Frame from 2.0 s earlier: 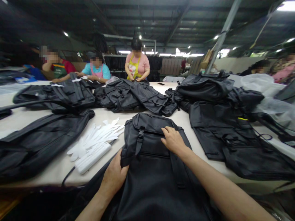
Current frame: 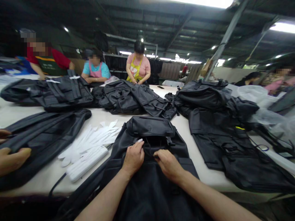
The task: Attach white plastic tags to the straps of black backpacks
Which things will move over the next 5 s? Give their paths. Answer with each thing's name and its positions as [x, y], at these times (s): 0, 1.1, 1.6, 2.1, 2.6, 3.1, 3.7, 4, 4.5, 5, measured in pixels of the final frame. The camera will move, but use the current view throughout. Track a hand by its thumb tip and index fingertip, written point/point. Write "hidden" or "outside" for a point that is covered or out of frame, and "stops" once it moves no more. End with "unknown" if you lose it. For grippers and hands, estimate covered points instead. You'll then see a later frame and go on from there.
black backpack: [150, 172] [148, 171] [151, 174] [149, 179] [143, 181] [140, 179] [144, 181] [147, 179] [145, 185] [146, 180]
left hand: [142, 149]/[145, 142] [156, 137]/[157, 134] [152, 179]/[156, 186] [153, 184]/[157, 195] [158, 189]/[158, 202] [150, 187]/[151, 200] [143, 195]/[150, 195] [144, 208]/outside outside [139, 175]/[144, 194]
right hand: [157, 159]/[153, 158] [146, 190]/[140, 187] [157, 193]/[150, 187] [146, 178]/[148, 181] [149, 150]/[149, 154] [145, 137]/[148, 140] [153, 151]/[153, 139] [143, 212]/[133, 205] [148, 140]/[143, 138] [153, 180]/[149, 176]

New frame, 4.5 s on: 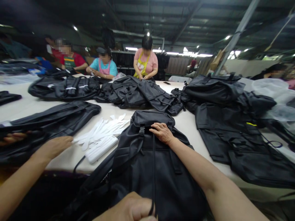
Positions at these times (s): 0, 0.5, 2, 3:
black backpack: [152, 167] [154, 162] [155, 160] [155, 159]
left hand: [145, 196]/[148, 214] [148, 156]/[152, 172] [160, 136]/[161, 136] [153, 132]/[155, 128]
right hand: [155, 131]/[150, 129] [159, 163]/[156, 160] [163, 138]/[158, 136] [164, 130]/[161, 128]

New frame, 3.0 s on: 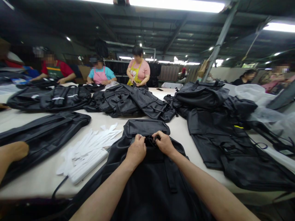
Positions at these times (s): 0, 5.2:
black backpack: [147, 173] [147, 160]
left hand: [145, 143]/[146, 138] [122, 132]/[122, 132]
right hand: [156, 140]/[152, 138] [146, 137]/[145, 136]

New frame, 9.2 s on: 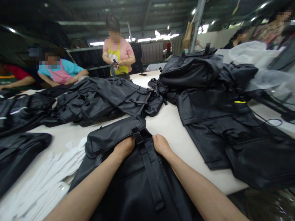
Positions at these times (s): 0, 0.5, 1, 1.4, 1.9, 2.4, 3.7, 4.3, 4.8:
black backpack: [129, 177] [131, 192] [132, 219] outside outside outside outside outside outside
right hand: [153, 135]/[154, 140] [153, 138]/[157, 139] [165, 157]/[169, 157] [131, 208]/[128, 189] outside outside outside/[157, 219] outside [175, 195]/[167, 187]

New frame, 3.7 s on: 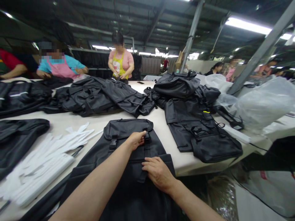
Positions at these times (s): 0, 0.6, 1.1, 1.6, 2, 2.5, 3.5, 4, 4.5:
left hand: [147, 131]/[147, 135] [147, 136]/[147, 138] [147, 135]/[145, 137] [145, 135]/[144, 137] [144, 136]/[144, 137] [148, 133]/[148, 138] [144, 135]/[146, 137] [146, 137]/[148, 139] [148, 142]/[146, 144]
right hand: [147, 172]/[141, 170] [148, 178]/[144, 177] [154, 156]/[149, 153] [148, 147]/[147, 144] [146, 146]/[146, 146] [145, 145]/[147, 150] [150, 144]/[147, 145] [149, 145]/[147, 148] [152, 145]/[150, 144]

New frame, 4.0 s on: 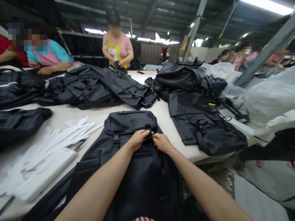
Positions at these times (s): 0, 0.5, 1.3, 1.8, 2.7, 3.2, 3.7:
black backpack: [131, 167] [130, 166] [130, 172] [130, 175] [130, 180] [129, 176] [133, 159]
left hand: [151, 131]/[153, 133] [152, 136]/[150, 139] [152, 136]/[150, 138] [153, 134]/[151, 137] [68, 209]/[63, 196] [75, 212]/[68, 197] [103, 126]/[98, 124]
right hand: [153, 139]/[151, 142] [156, 139]/[154, 139] [159, 172]/[150, 170] [168, 208]/[149, 197] [169, 164]/[171, 152] [168, 158]/[171, 147] [152, 112]/[157, 110]

